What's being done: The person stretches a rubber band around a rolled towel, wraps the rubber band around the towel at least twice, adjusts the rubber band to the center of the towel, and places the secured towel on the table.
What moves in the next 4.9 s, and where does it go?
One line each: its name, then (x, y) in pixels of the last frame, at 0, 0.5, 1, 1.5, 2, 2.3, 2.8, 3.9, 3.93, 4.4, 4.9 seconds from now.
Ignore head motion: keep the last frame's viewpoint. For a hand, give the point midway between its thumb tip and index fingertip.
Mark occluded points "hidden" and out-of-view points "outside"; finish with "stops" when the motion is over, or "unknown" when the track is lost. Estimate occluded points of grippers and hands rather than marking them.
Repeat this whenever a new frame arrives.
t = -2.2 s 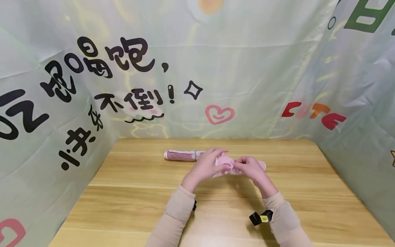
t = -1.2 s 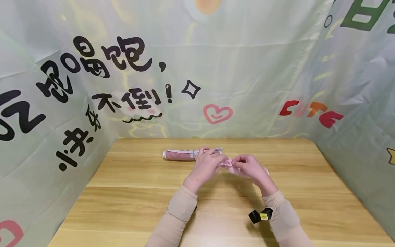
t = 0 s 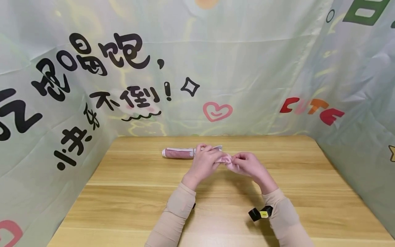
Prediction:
light pink rolled towel: (230, 163) (229, 164) (230, 164) (230, 164) (229, 163) (230, 164) (229, 163) (226, 165) (226, 165) (221, 160) (221, 164)
thin brown rubber band: (231, 161) (230, 161) (231, 161) (231, 161) (232, 161) (232, 161) (230, 157) (223, 163) (223, 163) (223, 159) (225, 162)
left hand: (230, 160) (230, 160) (231, 160) (231, 161) (229, 159) (230, 159) (227, 158) (220, 153) (221, 153) (221, 155) (223, 157)
right hand: (235, 161) (234, 161) (235, 160) (234, 162) (234, 161) (235, 160) (235, 158) (233, 170) (233, 169) (228, 167) (228, 167)

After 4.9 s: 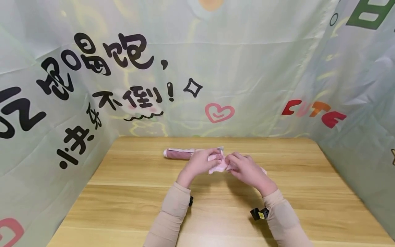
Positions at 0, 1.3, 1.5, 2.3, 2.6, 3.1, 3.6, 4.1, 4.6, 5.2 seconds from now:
left hand: (225, 158) (224, 162) (223, 162) (220, 166) (220, 167) (228, 166) (225, 167) (222, 167) (223, 165) (224, 163)

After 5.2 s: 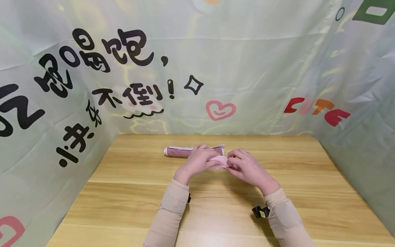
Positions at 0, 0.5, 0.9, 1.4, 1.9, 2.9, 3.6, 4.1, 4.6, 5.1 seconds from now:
light pink rolled towel: (225, 162) (227, 160) (228, 161) (231, 161) (230, 164) (227, 168) (226, 168) (226, 168) stops
thin brown rubber band: (227, 163) (230, 161) (231, 163) (234, 161) (232, 164) (229, 169) stops
right hand: (232, 170) (237, 166) (235, 162) (237, 163) (237, 165) (233, 166) (232, 170) (233, 169) (233, 165) (234, 169)

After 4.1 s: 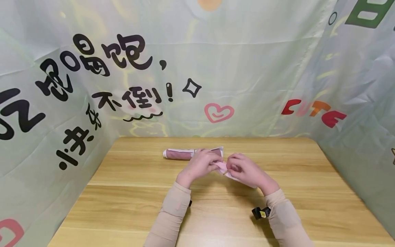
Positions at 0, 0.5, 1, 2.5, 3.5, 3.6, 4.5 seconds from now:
thin brown rubber band: (226, 172) (225, 169) (225, 171) (231, 163) stops
right hand: (231, 170) (232, 166) (232, 170) (236, 163) (236, 165) (239, 165) (236, 163)

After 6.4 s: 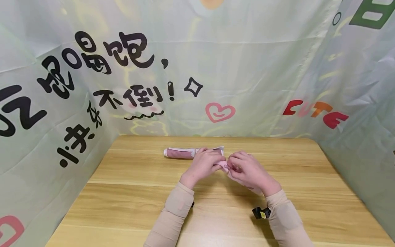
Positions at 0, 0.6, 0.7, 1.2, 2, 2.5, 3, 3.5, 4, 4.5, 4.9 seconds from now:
thin brown rubber band: (228, 171) (225, 166) (225, 166) (227, 167) (231, 166) (229, 163) (230, 166) (232, 167) (232, 166) (232, 162) (232, 162)
right hand: (232, 171) (228, 164) (227, 164) (234, 167) (236, 164) (235, 164) (233, 164) (234, 167) (235, 166) (235, 162) (238, 163)

